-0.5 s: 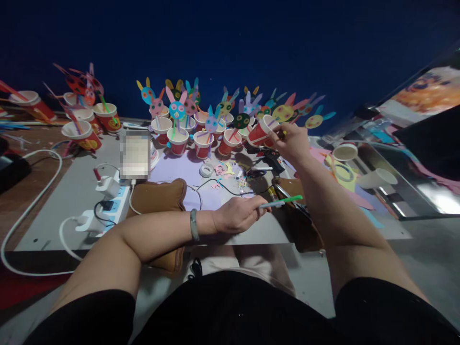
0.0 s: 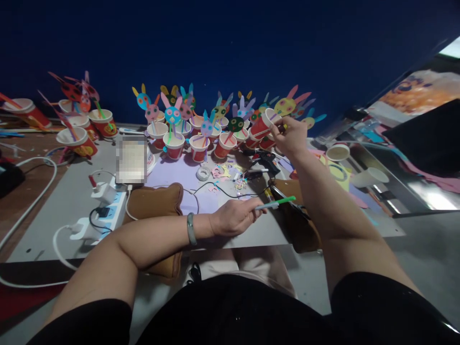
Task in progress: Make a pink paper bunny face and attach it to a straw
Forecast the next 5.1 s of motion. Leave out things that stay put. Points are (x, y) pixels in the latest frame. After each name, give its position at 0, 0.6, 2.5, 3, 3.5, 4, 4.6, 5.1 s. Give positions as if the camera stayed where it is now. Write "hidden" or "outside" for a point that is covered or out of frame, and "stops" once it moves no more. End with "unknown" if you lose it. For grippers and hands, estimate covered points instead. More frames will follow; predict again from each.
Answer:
red paper cup with yellow pink-eared bunny: (264, 124) hidden (207, 97) (203, 104) (199, 107) stops

